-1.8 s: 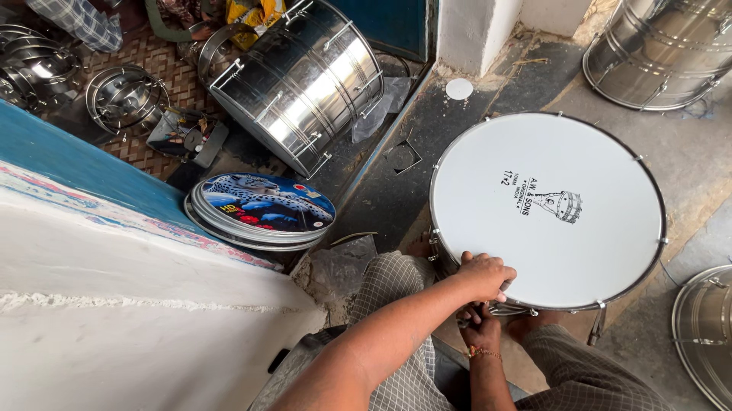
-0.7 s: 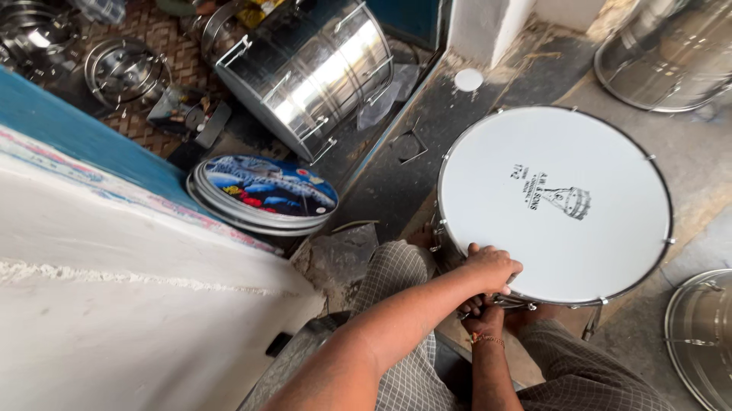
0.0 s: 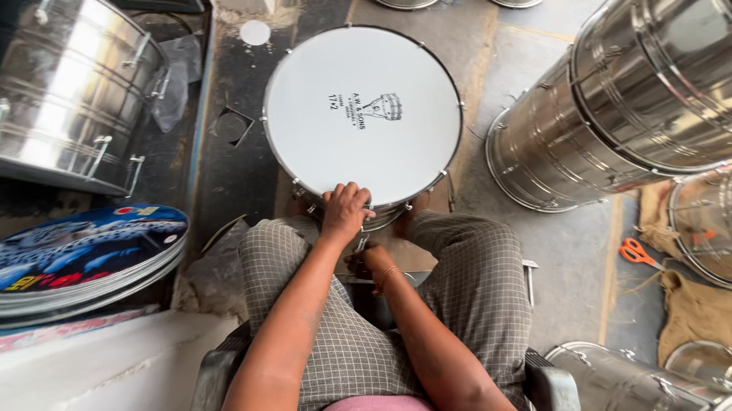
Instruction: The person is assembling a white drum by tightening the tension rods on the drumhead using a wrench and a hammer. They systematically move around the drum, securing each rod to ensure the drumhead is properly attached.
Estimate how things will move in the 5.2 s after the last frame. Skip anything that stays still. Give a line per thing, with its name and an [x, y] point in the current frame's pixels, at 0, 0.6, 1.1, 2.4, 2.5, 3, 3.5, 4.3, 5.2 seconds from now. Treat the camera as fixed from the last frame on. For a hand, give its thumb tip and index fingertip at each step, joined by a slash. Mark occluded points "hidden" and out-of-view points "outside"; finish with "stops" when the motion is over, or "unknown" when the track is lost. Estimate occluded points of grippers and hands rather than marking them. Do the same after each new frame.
steel drum with white printed drumhead: [363, 119] [361, 120] [361, 120] [363, 122] [363, 120] [365, 123] [364, 121] [383, 129] [370, 127]
small steel wrench: [360, 245] hidden hidden hidden hidden [371, 246] hidden hidden [376, 242]
left hand: [374, 214]/[366, 200] [374, 218]/[366, 204] [377, 219]/[369, 205] [377, 218]/[370, 203] [379, 218]/[371, 204] [380, 219]/[372, 205] [379, 219]/[372, 204] [389, 221]/[380, 205] [382, 221]/[373, 207]
right hand: [355, 252]/[354, 250] [373, 238]/[374, 239] [352, 245]/[350, 244] [339, 237]/[343, 224] [350, 239]/[353, 230] [372, 254]/[367, 254] [366, 233]/[369, 239] [346, 231]/[349, 232] [368, 255]/[367, 254]

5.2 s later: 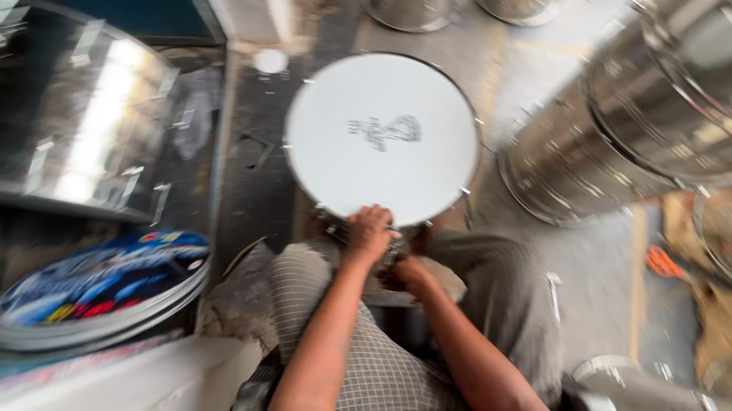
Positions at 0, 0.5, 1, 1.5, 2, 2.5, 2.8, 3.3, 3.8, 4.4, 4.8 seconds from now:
small steel wrench: [392, 253] [422, 227] [453, 199] [486, 169] [450, 222] [430, 247] [387, 255] [391, 253] [394, 250] hidden hidden
left hand: [399, 233]/[389, 220] [398, 237]/[389, 225] [399, 235]/[391, 223] [364, 216]/[353, 219] [344, 185]/[310, 177] [407, 233]/[393, 183] [405, 232]/[396, 213] [401, 228]/[391, 217] [396, 229]/[386, 218] stops
right hand: [384, 267]/[384, 266] [367, 243]/[365, 246] [406, 250]/[411, 247] [472, 170]/[486, 175] [435, 222]/[436, 222] [426, 248]/[421, 247] [382, 261]/[379, 258] [376, 240]/[366, 242] [392, 256]/[392, 255] [360, 250]/[360, 249] [400, 247]/[404, 246]

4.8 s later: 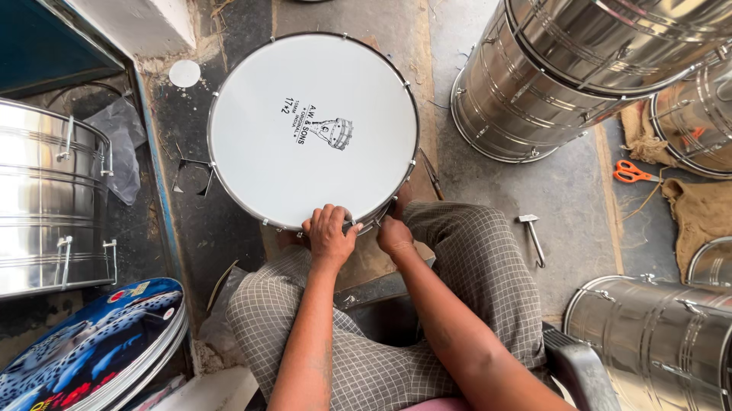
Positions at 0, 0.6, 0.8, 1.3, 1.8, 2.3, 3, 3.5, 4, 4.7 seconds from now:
steel drum with white printed drumhead: [312, 134] [313, 132] [305, 130] [301, 133] [324, 124] [324, 124] [324, 124] [334, 122] [308, 121] [306, 121]
small steel wrench: hidden hidden hidden hidden [331, 190] [322, 220] [313, 254] [327, 188] [354, 195] [357, 195]
small metal hammer: [534, 237] [534, 237] [534, 237] [534, 237] [534, 237] [509, 173] [519, 229] [571, 141] [415, 235] [407, 216]
left hand: [360, 227]/[347, 219] [364, 229]/[350, 220] [361, 229]/[347, 218] [362, 230]/[348, 218] [373, 215]/[368, 205] [294, 256]/[297, 255] [321, 250]/[325, 253] [335, 197]/[328, 200] [361, 214]/[339, 203] [360, 210]/[341, 207]
right hand: [377, 236]/[381, 234] [348, 241]/[344, 246] [365, 249]/[366, 253] [385, 242]/[383, 238] [342, 205]/[335, 193] [505, 170]/[507, 168] [520, 217]/[517, 223] [567, 153]/[568, 163] [415, 230]/[409, 235] [400, 220]/[400, 232]

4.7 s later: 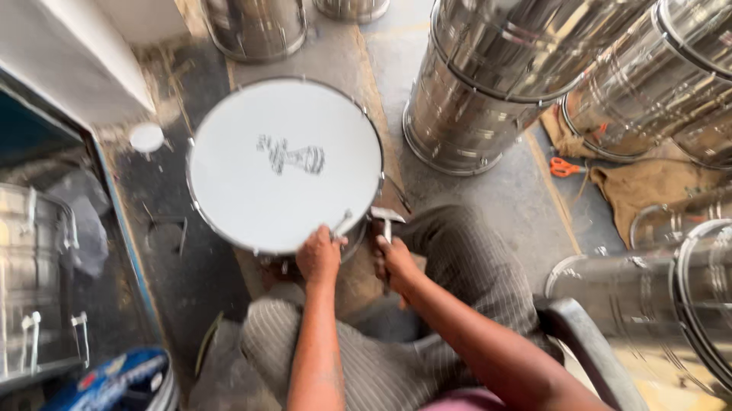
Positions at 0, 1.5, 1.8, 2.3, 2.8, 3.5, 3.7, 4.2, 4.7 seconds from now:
small steel wrench: [340, 225] [332, 233] [330, 234] [254, 244] [239, 262] [215, 270] [216, 269] [225, 264] [227, 264]
small metal hammer: [387, 236] [381, 252] [377, 258] [366, 285] [353, 257] [339, 257] [341, 287] [383, 234] [485, 199]
left hand: [345, 237]/[328, 238] [336, 249]/[319, 246] [338, 250]/[319, 249] [267, 242]/[267, 245] [250, 259]/[258, 264] [226, 266]/[238, 264] [226, 264]/[239, 262] [233, 258]/[246, 261] [239, 261]/[244, 260]
right hand: [381, 240]/[383, 250] [376, 262]/[377, 267] [370, 270]/[375, 276] [376, 292]/[376, 279] [370, 256]/[348, 251] [358, 255]/[332, 253] [359, 279]/[339, 275] [394, 245]/[384, 236] [480, 204]/[486, 210]

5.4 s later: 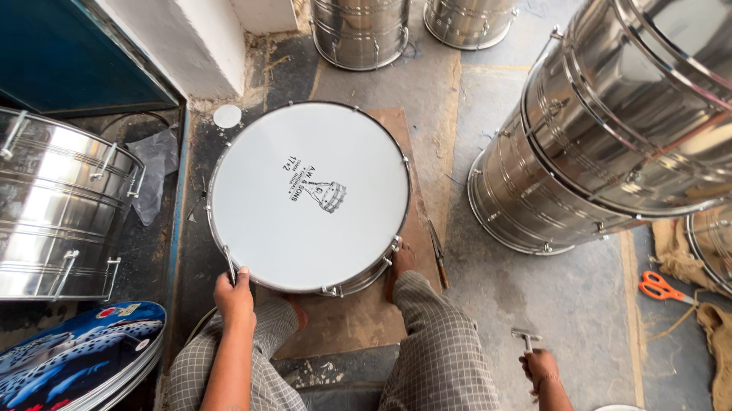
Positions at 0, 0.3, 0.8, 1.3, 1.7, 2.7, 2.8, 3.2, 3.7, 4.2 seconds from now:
small steel wrench: [231, 266] [233, 262] [248, 262] [255, 263] [256, 263] [255, 265] [255, 266] [250, 252] stops
small metal hammer: [530, 348] [531, 329] [419, 110] [367, 71] [361, 80] [398, 114] [404, 115] [412, 137] [317, 338] [305, 298]
left hand: [244, 268]/[240, 268] [247, 266]/[243, 267] [261, 268]/[242, 270] [269, 271]/[249, 272] [269, 273]/[253, 276] [270, 275]/[251, 278] [270, 276]/[250, 278] [265, 263]/[244, 262] [263, 260]/[248, 263] [263, 262]/[251, 265]
right hand: [521, 344]/[517, 353] [524, 324]/[521, 325] [421, 122]/[425, 109] [372, 81]/[367, 77] [370, 92]/[365, 87] [405, 117]/[400, 108] [410, 122]/[407, 114] [415, 155]/[414, 132] [321, 340]/[293, 340] [318, 302]/[286, 294]

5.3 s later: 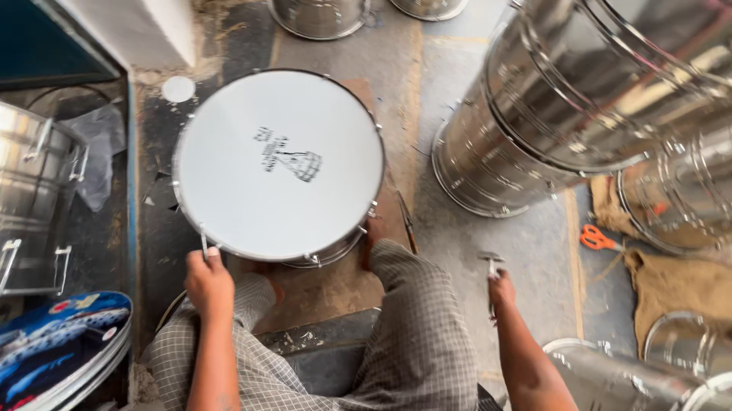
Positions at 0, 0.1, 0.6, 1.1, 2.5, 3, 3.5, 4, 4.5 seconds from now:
small steel wrench: [205, 245] [210, 245] [326, 262] [354, 232] hidden [326, 279] [341, 261] [352, 257] [348, 255]
small metal hammer: [492, 272] [480, 286] [500, 290] stops
left hand: [214, 250]/[209, 257] [217, 251]/[213, 259] [323, 277]/[334, 278] [271, 264]/[269, 264] [315, 259]/[300, 253] [318, 257]/[303, 246] [314, 259]/[298, 252] [311, 255]/[299, 254] [226, 244]/[217, 243]
right hand: [484, 273]/[495, 270] [479, 271]/[490, 264] [344, 272]/[349, 237] [349, 241]/[343, 243] [347, 257]/[351, 251] [323, 282]/[320, 281] [338, 262]/[338, 261] [351, 253]/[353, 251] [346, 251]/[347, 250]

